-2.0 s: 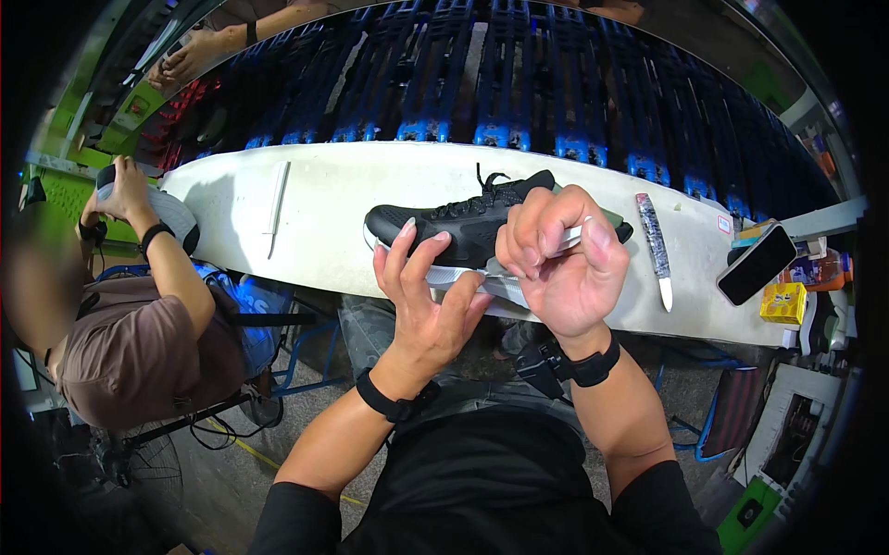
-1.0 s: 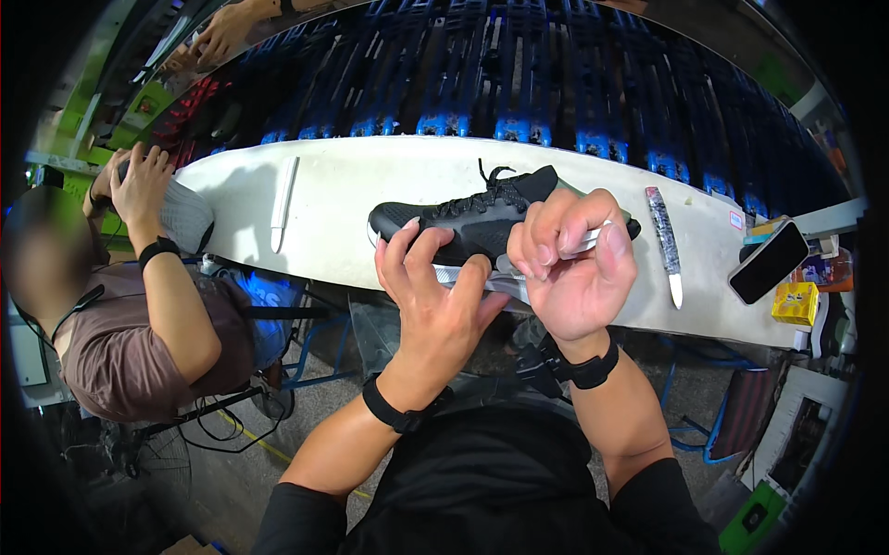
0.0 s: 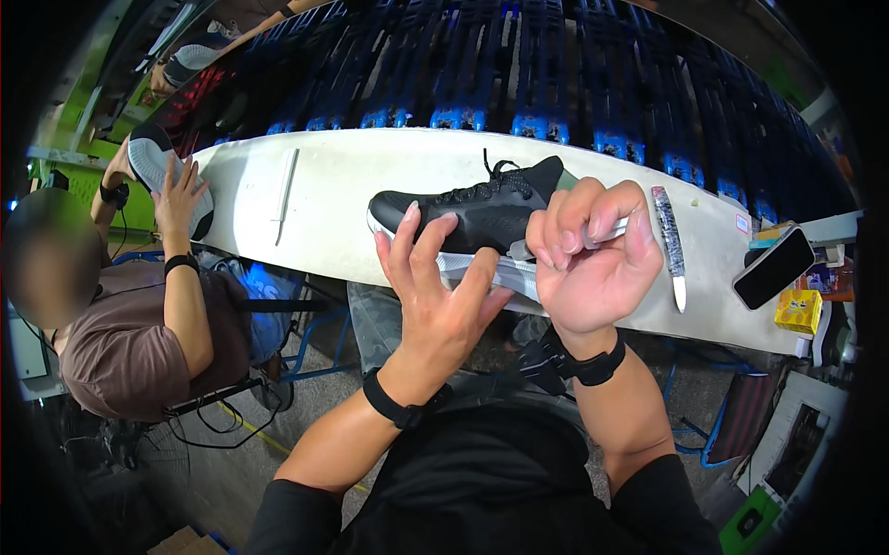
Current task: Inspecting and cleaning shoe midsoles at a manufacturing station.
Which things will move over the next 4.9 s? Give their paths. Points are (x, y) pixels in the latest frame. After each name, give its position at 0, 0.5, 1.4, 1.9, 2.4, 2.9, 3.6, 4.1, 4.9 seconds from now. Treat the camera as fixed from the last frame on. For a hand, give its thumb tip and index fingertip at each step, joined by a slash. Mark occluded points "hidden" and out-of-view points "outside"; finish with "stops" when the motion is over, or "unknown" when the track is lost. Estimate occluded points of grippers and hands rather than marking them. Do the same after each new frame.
clear plastic syringe: (567, 240) (561, 236) (559, 227) (542, 232) (555, 225) (558, 222) (561, 219) (594, 226) (578, 228)
knife with patterned wrapped handle: (670, 243) (670, 243) (670, 243) (670, 243) (670, 243) (684, 264) (740, 136) (373, 141) (453, 171)
left hand: (496, 290)/(492, 261) (504, 283)/(487, 256) (509, 282)/(480, 268) (509, 279)/(479, 267) (507, 287)/(479, 272) (664, 234)/(685, 225) (705, 120)/(712, 94) (379, 137)/(385, 89) (390, 117)/(450, 154)
right hand: (642, 217)/(599, 234) (639, 194)/(594, 225) (608, 192)/(570, 217) (567, 204)/(533, 228) (623, 184)/(577, 212) (537, 207)/(514, 186) (597, 159)/(565, 193) (675, 195)/(630, 217) (662, 195)/(598, 228)

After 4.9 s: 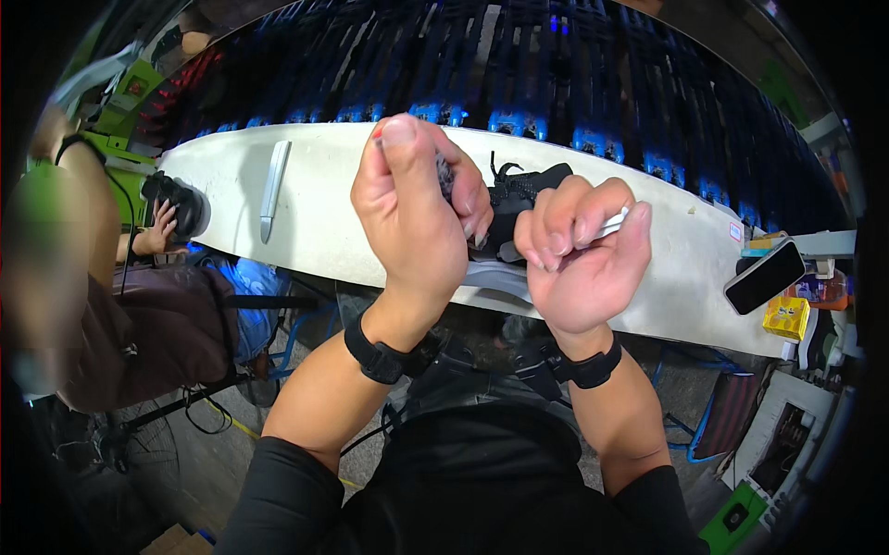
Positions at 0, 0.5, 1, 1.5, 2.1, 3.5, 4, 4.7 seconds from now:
clear plastic syringe: (567, 239) (550, 230) (533, 227) (538, 228) (539, 226) (582, 216) (580, 203) (548, 263)
knife with patterned wrapped handle: (439, 180) (421, 199) (400, 204) (389, 227) (410, 205) (466, 185) (335, 186) (409, 200)
left hand: (373, 122)/(436, 160) (347, 141)/(426, 186) (304, 162)/(402, 200) (284, 220)/(370, 199) (316, 165)/(397, 182) (414, 111)/(471, 177) (222, 159)/(272, 159) (351, 143)/(415, 175)
right hand: (656, 208)/(588, 239) (613, 188)/(564, 231) (563, 193)/(535, 232) (593, 186)/(551, 229) (600, 187)/(556, 226) (675, 192)/(637, 205) (672, 178)/(632, 188) (645, 251)/(585, 254)

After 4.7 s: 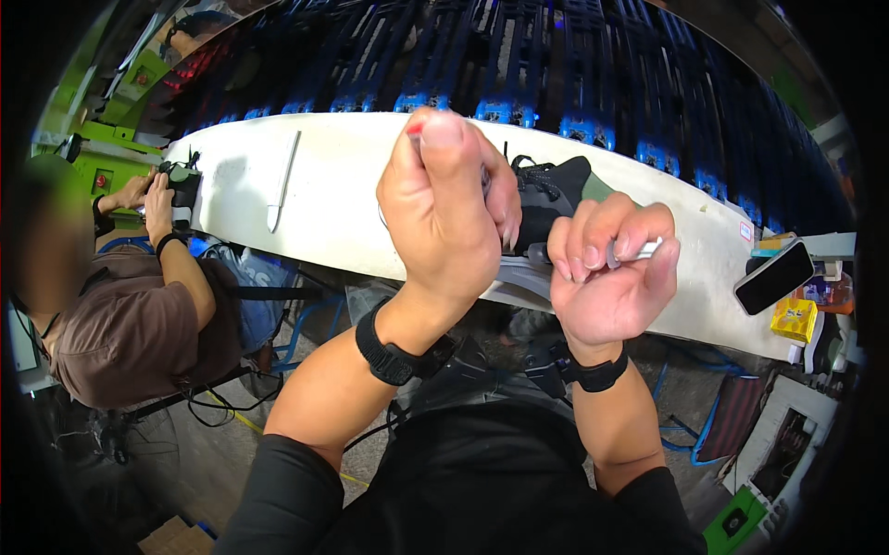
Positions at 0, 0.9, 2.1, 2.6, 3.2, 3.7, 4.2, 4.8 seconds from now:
black sneaker with white sole: (528, 229) (528, 229) (528, 229) (528, 229) (528, 229) (528, 229) (528, 229) (492, 232)
clear plastic syringe: (590, 255) (535, 222) (523, 227) (538, 220) (515, 230) (538, 190) (572, 156) hidden
knife with patterned wrapped handle: (465, 180) (563, 322) (571, 327) (554, 312) (545, 311) (431, 400) (354, 251) (324, 240)
left hand: (405, 117)/(465, 158) (614, 353)/(602, 344) (593, 356)/(589, 334) (626, 379)/(594, 351) (602, 349)/(584, 336) (490, 452)/(503, 377) (390, 289)/(374, 242) (437, 258)/(404, 181)
right hand: (684, 245)/(626, 247) (606, 164)/(572, 216) (569, 191)/(540, 236) (608, 175)/(573, 223) (581, 188)/(543, 245) (624, 135)/(580, 160) (645, 120)/(614, 127) (658, 218)/(683, 196)

